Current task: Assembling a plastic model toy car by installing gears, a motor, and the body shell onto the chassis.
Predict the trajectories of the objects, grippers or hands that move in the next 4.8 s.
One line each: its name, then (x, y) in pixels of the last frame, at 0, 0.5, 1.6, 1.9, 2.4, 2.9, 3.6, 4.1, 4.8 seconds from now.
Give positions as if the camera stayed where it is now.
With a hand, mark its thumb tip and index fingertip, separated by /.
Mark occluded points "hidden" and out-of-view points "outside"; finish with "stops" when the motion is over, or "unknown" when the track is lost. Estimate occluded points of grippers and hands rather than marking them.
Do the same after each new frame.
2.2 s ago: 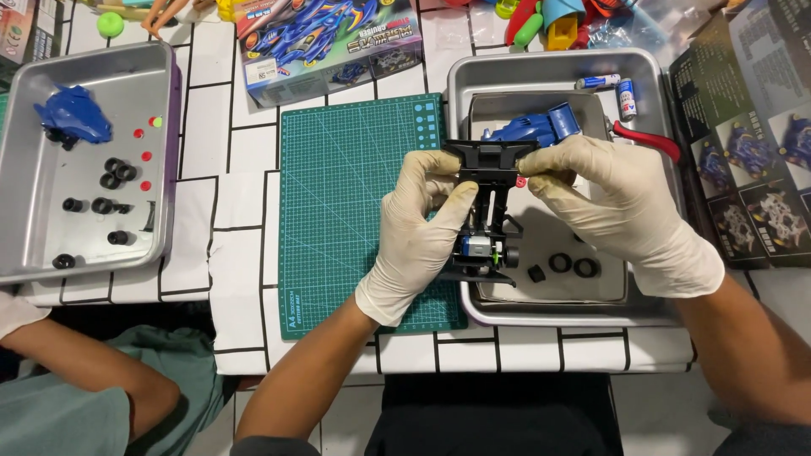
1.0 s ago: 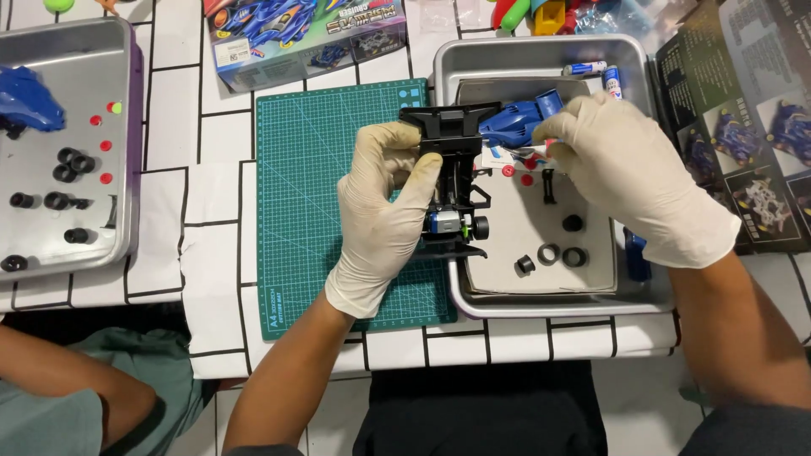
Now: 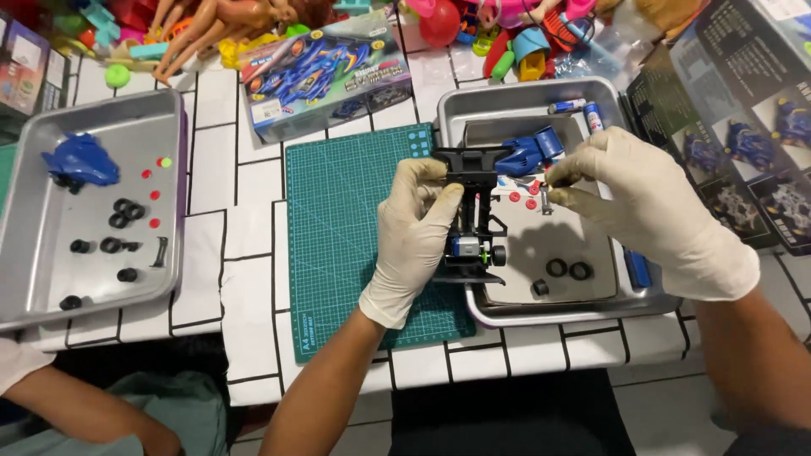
black toy car chassis: (471, 215) (481, 218) (485, 219) (485, 221) (486, 220) (487, 218) (490, 224) (472, 212) (484, 223)
black wheel hub: (549, 187) (524, 160) (521, 177) (519, 180) (521, 183) (519, 182) (519, 189) (504, 171) (516, 185)
left hand: (457, 187)/(446, 175) (462, 197)/(450, 185) (467, 200)/(453, 189) (469, 203)/(455, 189) (470, 205)/(456, 190) (469, 203)/(455, 188) (473, 207)/(457, 193) (454, 191)/(435, 179) (465, 204)/(448, 191)
right hand: (555, 196)/(554, 179) (524, 168)/(536, 158) (525, 175)/(525, 164) (520, 186)/(522, 167) (525, 185)/(523, 168) (518, 186)/(527, 167) (516, 189)/(523, 172) (519, 189)/(516, 155) (519, 186)/(524, 168)

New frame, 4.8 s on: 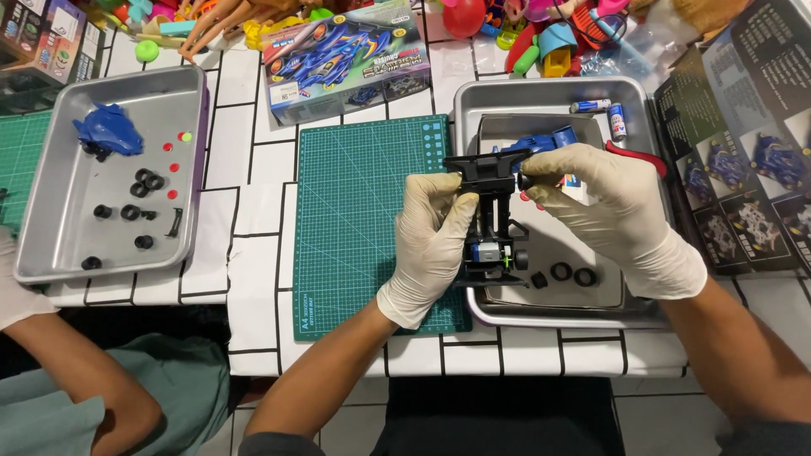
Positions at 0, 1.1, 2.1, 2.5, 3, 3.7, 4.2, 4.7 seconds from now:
black toy car chassis: (488, 219) (486, 185) (465, 145) (424, 129) (428, 133) (452, 139) (456, 142) (459, 142)
black wheel hub: (525, 182) (491, 136) (426, 183) (406, 187) (408, 191) (423, 201) stops
black wheel hub: (539, 280) (539, 280) (539, 280) (536, 244) (532, 194) (498, 188) stops
left hand: (470, 198)/(454, 184) (459, 193)/(446, 164) (457, 184)/(458, 137) (440, 177)/(433, 136) (439, 181)/(435, 151) (452, 191)/(450, 164) (455, 193)/(455, 166) (456, 192)/(455, 159)
right hand: (527, 184)/(533, 166) (532, 209)/(516, 173) (578, 168)/(572, 134) (519, 302)/(512, 300) (545, 210)/(538, 190) (501, 197)/(495, 171) stops

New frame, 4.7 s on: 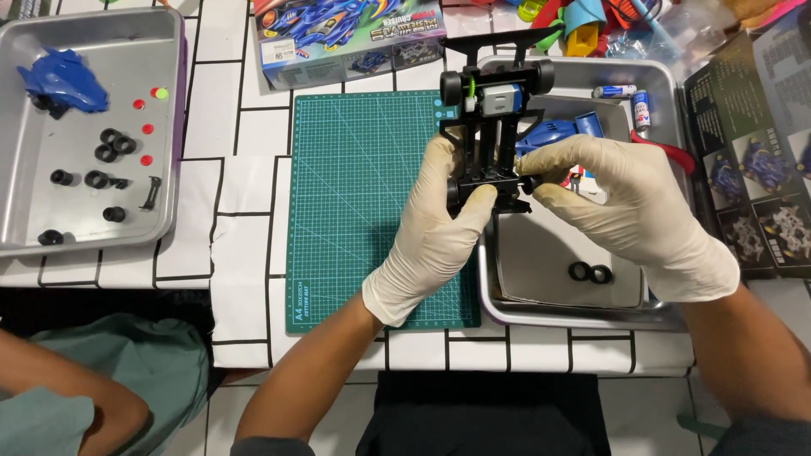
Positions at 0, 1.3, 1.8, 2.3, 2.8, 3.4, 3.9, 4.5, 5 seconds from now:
black toy car chassis: (494, 127) (495, 136) (474, 126) (488, 135) (485, 133) (491, 135) (472, 145) (460, 156) (459, 155)
black wheel hub: (452, 193) (457, 198) (438, 194) (452, 203) (444, 204) (453, 211) (453, 223) (449, 224) hidden
black wheel hub: (528, 185) (525, 192) (512, 183) (523, 194) (523, 194) (529, 192) (524, 183) hidden hidden
black rubber tire: (579, 271) (579, 271) (579, 271) (584, 247) (538, 188) (542, 185) (537, 173) (513, 173) (519, 172)
left hand: (485, 183)/(487, 146) (489, 188)/(488, 146) (472, 180)/(470, 154) (487, 187)/(486, 158) (480, 190)/(478, 160) (488, 194)/(487, 161) (485, 202)/(452, 138) (480, 206)/(432, 158) (483, 206)/(450, 159)
right hand: (533, 188)/(531, 167) (525, 199)/(526, 176) (588, 240)/(574, 197) (583, 265)/(570, 236) (536, 203)/(552, 148) (540, 202)/(560, 173) (524, 189)/(549, 158) (513, 183)/(528, 163) (522, 185)/(529, 156)

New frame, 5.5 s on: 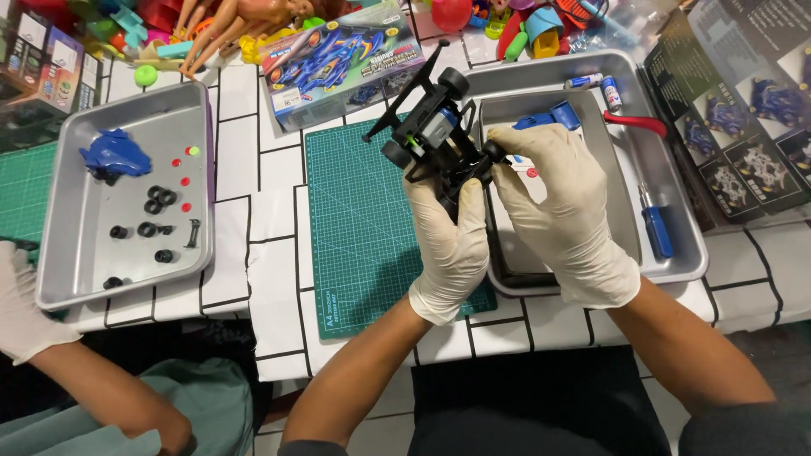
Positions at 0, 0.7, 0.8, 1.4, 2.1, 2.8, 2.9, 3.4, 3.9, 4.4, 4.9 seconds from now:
black toy car chassis: (444, 142) (495, 128) (515, 126) (520, 219) (500, 198) (498, 195) (498, 198) (508, 192) (502, 184) (492, 184) (491, 191)
black wheel hub: hidden (515, 184) (541, 178) (561, 192) (534, 161) (522, 155) (523, 155) (525, 147) (518, 143) hidden hidden
black rubber tire: (494, 151) (563, 121) (585, 105) (498, 178) (466, 167) (455, 171) (456, 172) (460, 184) (464, 202) (465, 215) (463, 223)
black rubber tire: (601, 242) (601, 242) (601, 242) (601, 242) (597, 238) (534, 151) (534, 152) (538, 145) (528, 136) (517, 147) (510, 156)
left hand: (469, 180)/(428, 136) (482, 186)/(460, 152) (448, 182)/(457, 186) (519, 195)/(524, 156) (497, 175)/(501, 154) (489, 172)/(485, 156) (490, 171)/(486, 156) (498, 177)/(483, 161) (499, 183)/(480, 160) (493, 192)/(481, 169) (494, 197)/(480, 174)
right hand: (499, 161)/(496, 132) (555, 149)/(554, 97) (580, 136)/(581, 82) (537, 155)/(507, 111) (599, 245)/(591, 234) (534, 170)/(541, 132) (536, 171)/(543, 132) (530, 159)/(545, 130) (524, 147)/(534, 118) (521, 154)/(526, 129) (519, 161)/(517, 143)

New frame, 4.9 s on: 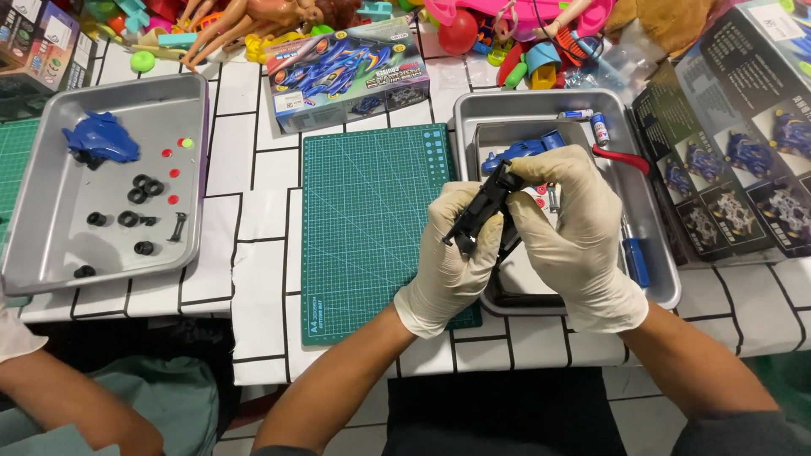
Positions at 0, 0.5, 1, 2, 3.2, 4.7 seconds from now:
black toy car chassis: (492, 213) (487, 207) (493, 229) (494, 217) (510, 214) (519, 215)
black rubber tire: (465, 242) (450, 217) (452, 207) (459, 185) (481, 184) (502, 178)
black rubber tire: (511, 181) (519, 172) (526, 195) (536, 186) (547, 180) hidden
left hand: (494, 219)/(482, 195) (489, 206)/(469, 183) (491, 207)/(477, 190) (496, 194)/(479, 186) (515, 210)/(504, 181) (521, 215)/(523, 212)
right hand: (520, 186)/(520, 170) (532, 181)/(541, 132) (519, 204)/(527, 183) (542, 198)/(529, 144) (544, 184)/(542, 183) (538, 181)/(533, 156)

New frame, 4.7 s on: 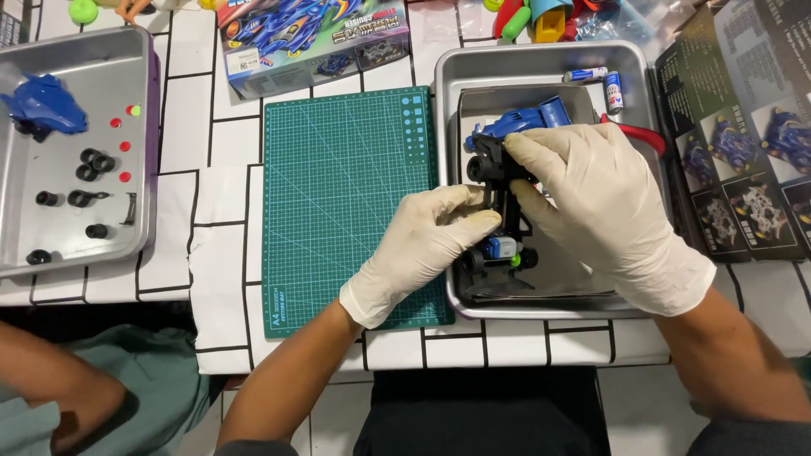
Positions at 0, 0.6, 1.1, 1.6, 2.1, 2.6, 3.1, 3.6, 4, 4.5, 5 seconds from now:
black toy car chassis: (497, 213) (432, 153) (436, 157) (438, 159) (442, 164) (449, 168) (443, 166) (430, 154) (442, 157) (461, 167) (459, 171)
black rubber tire: (478, 168) (390, 117) (397, 117) (401, 116) (405, 121) (412, 125) (406, 125) (388, 118) (408, 112) (433, 122) (436, 124)
black rubber tire: hidden (461, 99) (470, 107) (475, 111) (480, 115) (486, 122) (480, 120) (462, 105) (475, 111) hidden hidden
small black plastic clip: hidden (550, 178) (550, 178) (550, 178) (552, 185) (549, 188) (551, 186) (549, 188) (546, 188) (465, 156) (446, 155)
left hand: (497, 216)/(502, 209) (425, 157)/(437, 148) (422, 157)/(431, 159) (425, 158)/(436, 152) (429, 162)/(437, 141) (437, 166)/(450, 142) (432, 163)/(442, 121) (413, 153)/(397, 94) (424, 164)/(388, 94) (440, 178)/(418, 101) (439, 167)/(420, 108)
right hand: (523, 171)/(516, 141) (568, 144)/(567, 118) (547, 192)/(544, 153) (549, 185)/(538, 155) (555, 179)/(542, 162) (554, 177)/(555, 173) (549, 173)/(544, 155) (549, 170)/(538, 154) (561, 177)/(563, 169) (491, 139)/(496, 138) (470, 152)/(484, 161)

